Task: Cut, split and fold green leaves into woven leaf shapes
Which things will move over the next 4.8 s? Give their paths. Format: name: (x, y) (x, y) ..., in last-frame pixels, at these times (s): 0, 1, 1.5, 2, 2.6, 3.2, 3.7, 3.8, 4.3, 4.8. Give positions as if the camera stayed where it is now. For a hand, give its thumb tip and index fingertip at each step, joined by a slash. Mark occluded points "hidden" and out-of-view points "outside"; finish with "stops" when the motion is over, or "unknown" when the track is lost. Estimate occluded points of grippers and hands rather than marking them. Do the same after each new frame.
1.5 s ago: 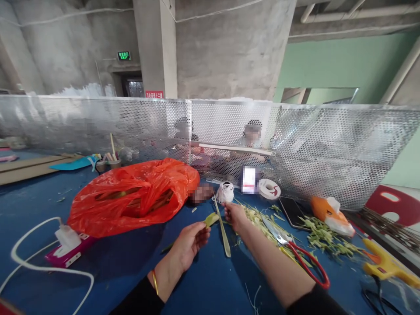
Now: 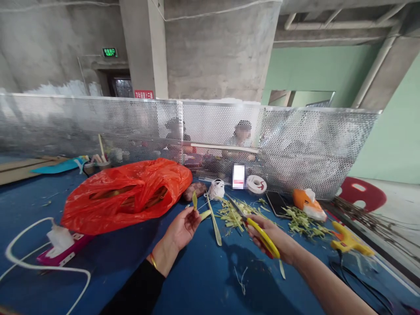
yellow-handled scissors: (253, 226) (270, 248) (307, 270) (290, 281) (288, 287) (308, 270) (294, 252) (288, 241) (292, 228) (292, 228)
small folded green leaf piece: (195, 204) (198, 206) (218, 218) (248, 236) (251, 243) (250, 239) (245, 226) (245, 223) (241, 213) (239, 215)
left hand: (193, 208)/(194, 208) (195, 210)/(196, 210) (239, 223)/(237, 228) (253, 234)/(248, 235) (260, 241)/(253, 242) (256, 235)/(249, 236) (247, 204)/(243, 208) (244, 203)/(241, 207) (244, 212)/(241, 215) (244, 213)/(240, 217)
right hand: (246, 230)/(245, 222) (263, 251)/(262, 237) (307, 272)/(300, 252) (287, 310)/(275, 263) (279, 297)/(272, 266) (296, 273)/(293, 255) (308, 259)/(295, 249) (286, 244)/(279, 242) (244, 217)/(241, 216) (244, 218)/(239, 218)

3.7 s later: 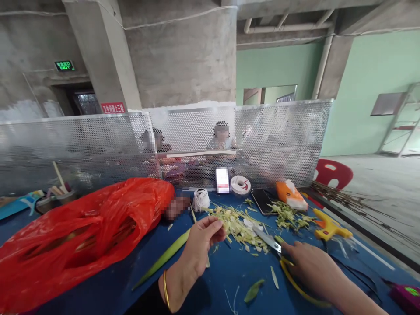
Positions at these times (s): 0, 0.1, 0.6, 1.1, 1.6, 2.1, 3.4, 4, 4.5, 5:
yellow-handled scissors: (283, 257) (274, 248) (272, 234) stops
small folded green leaf piece: (229, 244) (228, 242) (224, 229) (223, 230) (256, 203) (248, 197) (241, 202) (245, 197) (244, 201) (237, 205)
woven leaf shape with long strips: hidden hidden hidden hidden (224, 225) (224, 225) (219, 229) (226, 199) (230, 211) (237, 211)
left hand: (225, 221)/(223, 225) (223, 220)/(221, 224) (226, 228)/(225, 231) (227, 229)/(225, 232) (236, 257)/(242, 261) (212, 216)/(213, 220) (211, 219)/(213, 216) (227, 202)/(226, 210) (225, 212)/(228, 214) (234, 216)/(234, 220)
right hand: (298, 261)/(285, 253) (274, 251)/(268, 250) (227, 232)/(225, 232) (229, 232)/(223, 234) (263, 211)/(258, 204) (254, 201)/(252, 201) (247, 205)/(243, 205) (248, 199)/(248, 200) (249, 205)/(247, 203) (241, 210)/(239, 211)

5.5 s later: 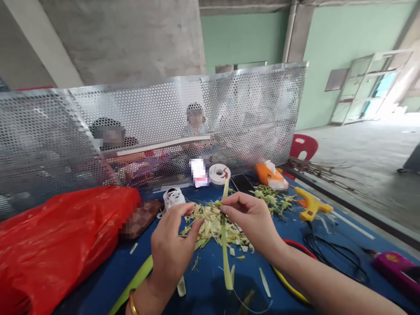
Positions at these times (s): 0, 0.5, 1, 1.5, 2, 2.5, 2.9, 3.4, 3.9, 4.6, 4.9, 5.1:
small folded green leaf piece: (219, 206) (212, 213) (215, 211) (217, 207) (211, 219) (209, 221) (208, 222) (210, 220) (210, 219) (209, 220) (217, 208) (220, 207)
woven leaf shape with long strips: (223, 220) (218, 227) (212, 226) (210, 224) (211, 228) (212, 228) (210, 230) (211, 230) (213, 227) (212, 229) (210, 223) (209, 221)
left hand: (200, 218)/(194, 208) (219, 226)/(218, 221) (214, 224)/(215, 224) (210, 221)/(212, 224) (210, 223)/(212, 224) (214, 231)/(212, 222) (215, 231)/(214, 225) (216, 230)/(215, 223) (217, 229)/(212, 222) (217, 230)/(214, 222) (215, 226)/(211, 215) (213, 224)/(203, 208)
right hand: (221, 208)/(222, 208) (217, 218)/(217, 218) (222, 216)/(219, 216) (222, 210)/(222, 208) (218, 221)/(215, 222) (217, 221)/(213, 226) (217, 222)/(211, 228) (217, 221)/(213, 224) (218, 221)/(214, 223) (218, 221)/(213, 223) (222, 210)/(220, 211) (224, 208)/(222, 208)

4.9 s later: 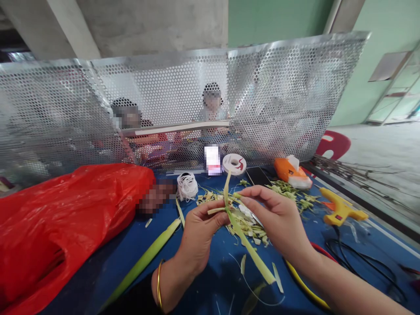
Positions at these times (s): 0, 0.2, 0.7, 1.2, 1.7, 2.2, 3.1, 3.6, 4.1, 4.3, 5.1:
small folded green leaf piece: (237, 196) (240, 195) (229, 212) (232, 206) (230, 206) (230, 206) (228, 208) (232, 210) (230, 208) (229, 211) (232, 211)
woven leaf shape with long strips: (229, 210) (228, 207) (233, 219) (225, 213) (225, 206) (225, 205) (223, 205) (223, 209) (222, 206) (223, 210) (226, 209)
left hand: (233, 213)/(228, 202) (231, 211)/(219, 194) (232, 214)/(229, 200) (234, 216)/(234, 213) (232, 209)/(228, 208) (232, 213)/(226, 210) (233, 215)/(226, 212) (233, 214)/(226, 216) (228, 212)/(226, 212) (233, 216)/(230, 216) (237, 215)/(232, 217)
right hand: (242, 198)/(239, 199) (245, 196)/(242, 197) (240, 214)/(232, 215) (243, 204)/(237, 205) (242, 208)/(236, 208) (239, 207)/(235, 208) (238, 209)/(233, 210) (236, 210)/(231, 216) (231, 215)/(231, 202) (231, 209)/(234, 214) (236, 208)/(238, 216)

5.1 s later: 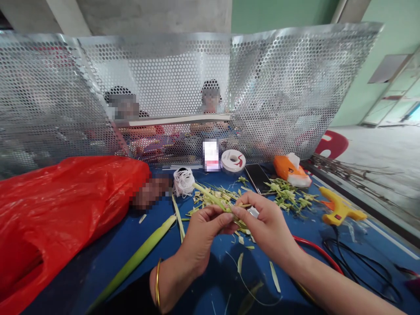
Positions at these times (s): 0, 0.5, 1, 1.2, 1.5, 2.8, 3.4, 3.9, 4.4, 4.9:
woven leaf shape with long strips: (225, 207) (223, 210) (228, 216) (230, 216) (232, 213) (229, 214) (229, 214) (230, 212) (228, 211) (230, 214)
right hand: (236, 206)/(238, 214) (241, 212)/(225, 210) (243, 211)/(232, 219) (242, 210)/(235, 218) (242, 209)/(242, 219) (238, 208)/(238, 218) (233, 210)/(236, 218) (237, 209)/(239, 216) (237, 210)/(236, 216) (239, 211)/(239, 219)

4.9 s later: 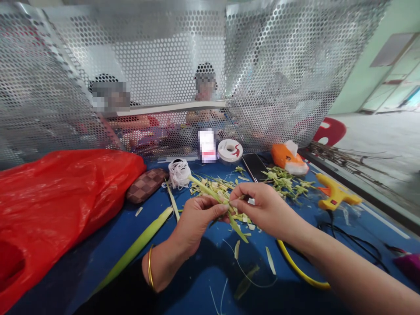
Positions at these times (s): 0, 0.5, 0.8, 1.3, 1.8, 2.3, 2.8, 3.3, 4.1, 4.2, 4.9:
woven leaf shape with long strips: (226, 204) (225, 201) (225, 204) (224, 204) (204, 187) (206, 186) (204, 186) (180, 183) (226, 282) (231, 285) (216, 266)
short green leaf offcut: (247, 281) (247, 281) (247, 281) (247, 281) (247, 281) (241, 272) (243, 272) (243, 272) hidden hidden hidden
thin curved leaf fiber: (246, 277) (246, 277) (246, 277) (246, 277) (246, 277) (244, 268) (243, 265) (249, 263) (259, 297) (256, 293) (237, 276)
left hand: (231, 206)/(228, 211) (230, 202)/(228, 210) (229, 205)/(225, 211) (229, 204)/(225, 210) (207, 184)/(205, 188) (209, 186)/(208, 190) (207, 184)/(204, 185) (184, 179)/(181, 183) (236, 285)/(238, 277) (239, 286)/(242, 278) (224, 266)/(223, 265)
right hand: (234, 201)/(235, 208) (236, 198)/(236, 206) (234, 199)/(234, 207) (231, 199)/(230, 204) (248, 261)/(254, 254) (242, 255)/(246, 254) (249, 238)/(245, 242) (245, 243)/(242, 248) (252, 269)/(255, 267) (248, 271)/(254, 274) (243, 266)/(253, 280)

